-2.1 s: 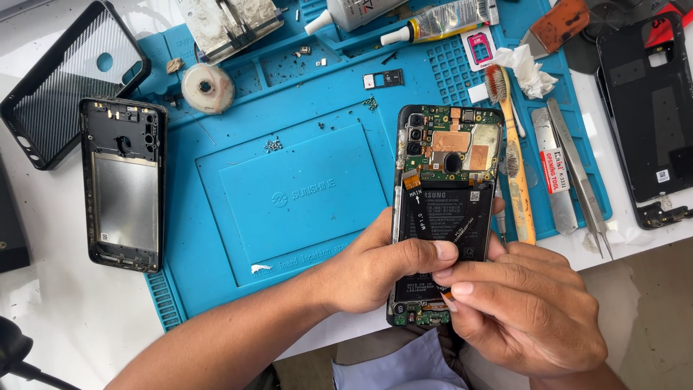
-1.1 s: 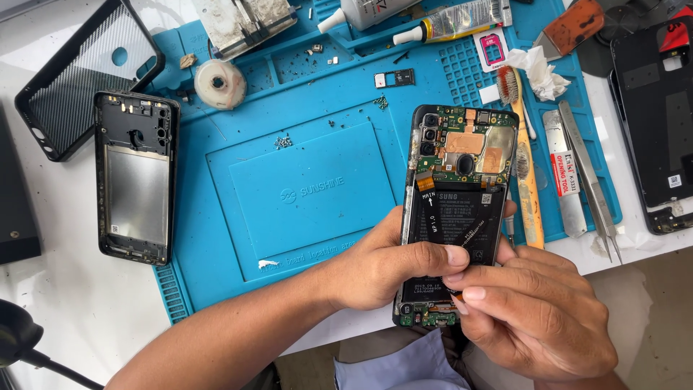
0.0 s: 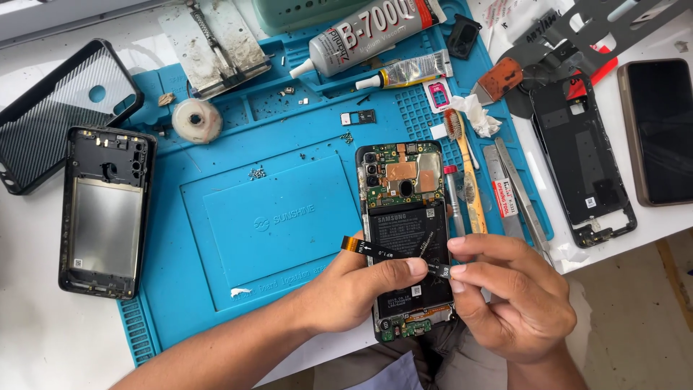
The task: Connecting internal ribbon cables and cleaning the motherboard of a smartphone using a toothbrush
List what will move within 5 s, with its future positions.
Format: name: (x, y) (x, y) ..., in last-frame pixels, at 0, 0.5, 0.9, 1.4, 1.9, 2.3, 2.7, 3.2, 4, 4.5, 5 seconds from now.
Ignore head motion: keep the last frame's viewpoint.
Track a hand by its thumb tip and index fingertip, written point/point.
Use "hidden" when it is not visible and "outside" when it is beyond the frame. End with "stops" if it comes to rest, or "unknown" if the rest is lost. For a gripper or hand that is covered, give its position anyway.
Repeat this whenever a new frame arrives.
opened Samsung smartphone: (406, 239) (404, 235) (404, 236) (371, 218) (344, 208) (363, 220) (410, 249) (425, 258) (422, 259) (421, 259) (425, 264)
black ribbon cable with orange connectors: (395, 257) (392, 250) (390, 249) (503, 191) (428, 197) (407, 189) stops
left hand: (422, 263)/(443, 249) (423, 255)/(446, 220) (426, 255)/(448, 237) (399, 234)/(409, 184) (374, 225)/(375, 169) (399, 247)/(407, 185) (426, 289)/(452, 253) (426, 307)/(463, 290) (429, 305)/(462, 285) (427, 304)/(460, 286) (432, 308)/(465, 292)
right hand: (458, 277)/(458, 269) (456, 271)/(452, 271) (453, 275)/(451, 272) (535, 241)/(554, 242) (475, 221)/(470, 227) (485, 249)/(468, 244) (512, 282)/(538, 278) (516, 253)/(534, 252) (515, 211)/(495, 185) (510, 206)/(500, 176) (523, 219)/(510, 181)

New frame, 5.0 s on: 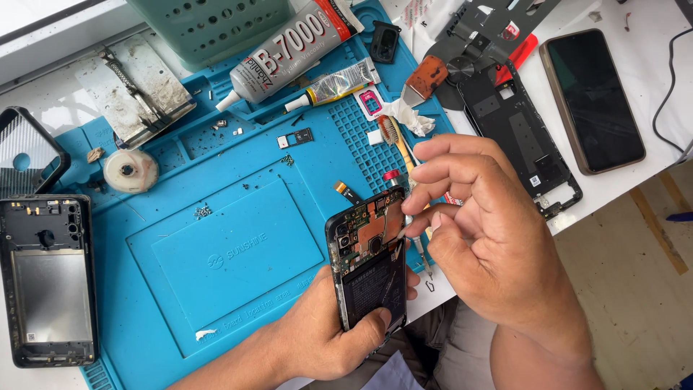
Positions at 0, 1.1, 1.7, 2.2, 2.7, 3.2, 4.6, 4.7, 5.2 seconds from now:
opened Samsung smartphone: (368, 271) (367, 267) (381, 281) (385, 283) (385, 281) (392, 282) (383, 271) stops
left hand: (379, 314)/(410, 291) (420, 313)/(424, 226) (466, 345)/(489, 269) (395, 325)/(419, 305) (393, 325)/(419, 306) (395, 329)/(424, 312) (390, 316)/(422, 288) (391, 317)/(421, 294) (386, 320)/(412, 304)
right hand: (443, 214)/(419, 181) (474, 230)/(440, 188) (479, 228)/(442, 188) (457, 239)/(442, 202) (466, 246)/(444, 220) (469, 237)/(457, 209) (462, 237)/(452, 217) (458, 236)/(449, 216) (452, 229)/(443, 208)

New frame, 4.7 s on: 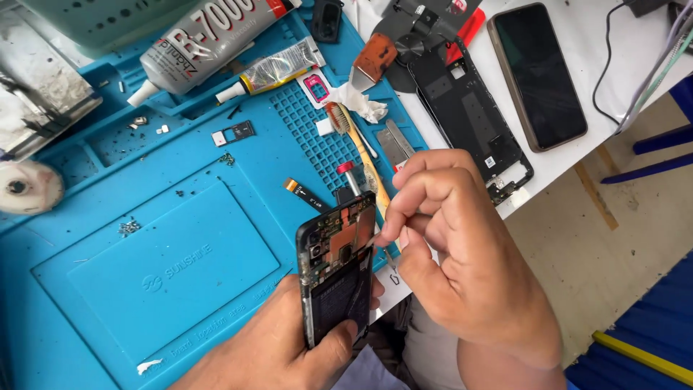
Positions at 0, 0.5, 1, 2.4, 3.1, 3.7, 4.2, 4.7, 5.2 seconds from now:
left hand: (349, 324)/(379, 294) (343, 329)/(370, 308) (343, 330)/(372, 309) (346, 326)/(375, 299) (348, 329)/(377, 295) (348, 333)/(375, 266) (353, 334)/(369, 240) (347, 333)/(374, 269) (343, 345)/(365, 243)
right hand: (411, 231)/(400, 212) (405, 224)/(393, 203) (409, 229)/(399, 210) (415, 229)/(398, 210) (412, 224)/(394, 205) (413, 224)/(396, 210) (411, 225)/(394, 207) (415, 227)/(417, 210) (417, 242)/(416, 226)

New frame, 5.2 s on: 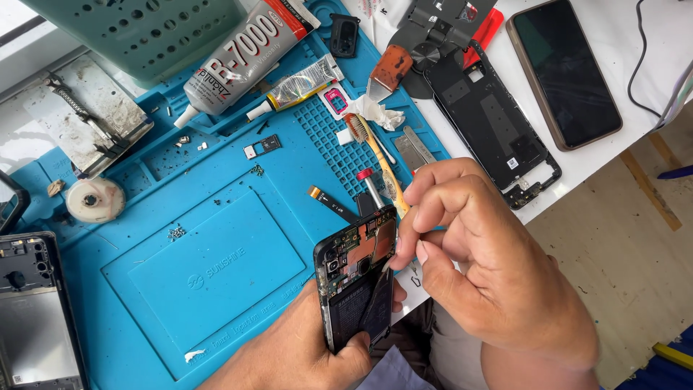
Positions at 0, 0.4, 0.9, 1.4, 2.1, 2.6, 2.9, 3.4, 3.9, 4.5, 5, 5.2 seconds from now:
opened Samsung smartphone: (357, 286) (351, 286) (347, 285) (348, 279) (315, 270) (319, 269) (324, 268) (325, 280) (327, 282) (329, 276) (308, 274) (299, 271)
yellow toothbrush: (390, 180) (390, 180) (390, 180) (390, 180) (390, 192) (434, 205) (443, 190) (383, 175) (364, 215) (366, 194) (431, 251) (405, 279)
left hand: (362, 341)/(383, 245) (353, 341)/(394, 293) (357, 333)/(387, 282) (345, 337)/(385, 311) (338, 304)/(361, 263) (343, 300)/(369, 270) (350, 306)/(374, 271) (338, 327)/(371, 308) (340, 326)/(333, 332) (345, 318)/(361, 304) (320, 291)/(352, 238) (323, 290)/(346, 228)
right hand: (428, 244)/(425, 229) (441, 228)/(452, 214) (444, 232)/(432, 204) (369, 174)/(353, 140) (395, 214)/(414, 223) (438, 245)/(457, 246) (464, 250)/(474, 235) (349, 269)/(380, 186) (344, 298)/(349, 236) (351, 286)/(355, 220) (387, 363)/(400, 282) (366, 367)/(382, 300)

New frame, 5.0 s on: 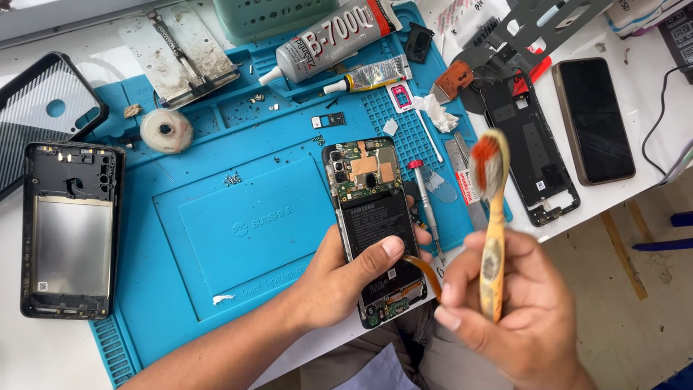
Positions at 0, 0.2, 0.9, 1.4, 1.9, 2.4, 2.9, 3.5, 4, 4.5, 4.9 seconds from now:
opened Samsung smartphone: (376, 230) (368, 225) (365, 224) (383, 237) (398, 251) (400, 255) (398, 258) (403, 260) (402, 261) (406, 266) (407, 260)
yellow toothbrush: (494, 227) (459, 253) (435, 255) (517, 234) (478, 165) (494, 160) (456, 237) (455, 231) (483, 248) (473, 248) (507, 257)
left hand: (396, 241)/(415, 209) (398, 240)/(411, 199) (412, 253)/(418, 236) (411, 276)/(426, 240) (417, 297)/(432, 279) (420, 305)/(441, 284) (418, 298)/(433, 265) (419, 298)/(438, 271) (421, 303)/(442, 264) (418, 307)/(444, 273) (416, 300)/(445, 262)
right hand: (442, 318)/(468, 246) (416, 323)/(442, 263) (400, 320)/(421, 260) (485, 298)/(495, 245) (424, 235)/(456, 207) (452, 225)/(467, 199) (494, 272)/(481, 229) (496, 260)/(478, 233) (519, 270)/(502, 245) (508, 266)/(490, 242) (538, 277)/(525, 250)

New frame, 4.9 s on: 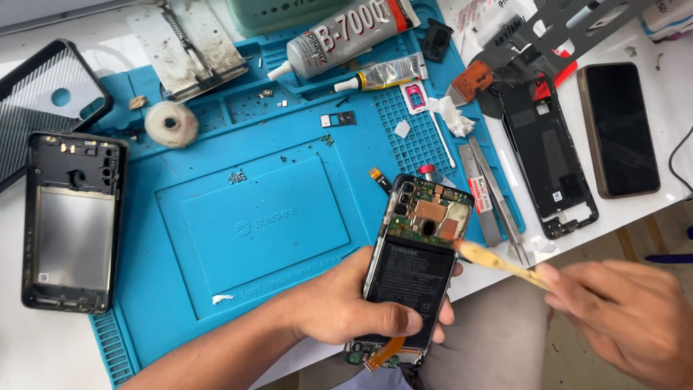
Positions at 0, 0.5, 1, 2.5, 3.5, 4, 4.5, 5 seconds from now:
opened Samsung smartphone: (412, 273) (416, 279) (419, 284) (371, 232) (383, 244) (377, 234) stops
yellow toothbrush: (518, 271) (558, 291) (537, 296) (476, 312) (476, 167) (461, 196) stops
left hand: (420, 318)/(452, 276) (408, 339)/(468, 293) (410, 346)/(463, 303) (385, 243)/(418, 207) (417, 272)/(434, 236) (413, 262)/(419, 226) (416, 254)/(424, 222) (417, 254)/(420, 215)
right hand: (550, 294)/(538, 266) (586, 314)/(573, 287) (579, 320)/(557, 291) (510, 340)/(493, 299) (470, 201)/(478, 177) outside outside outside

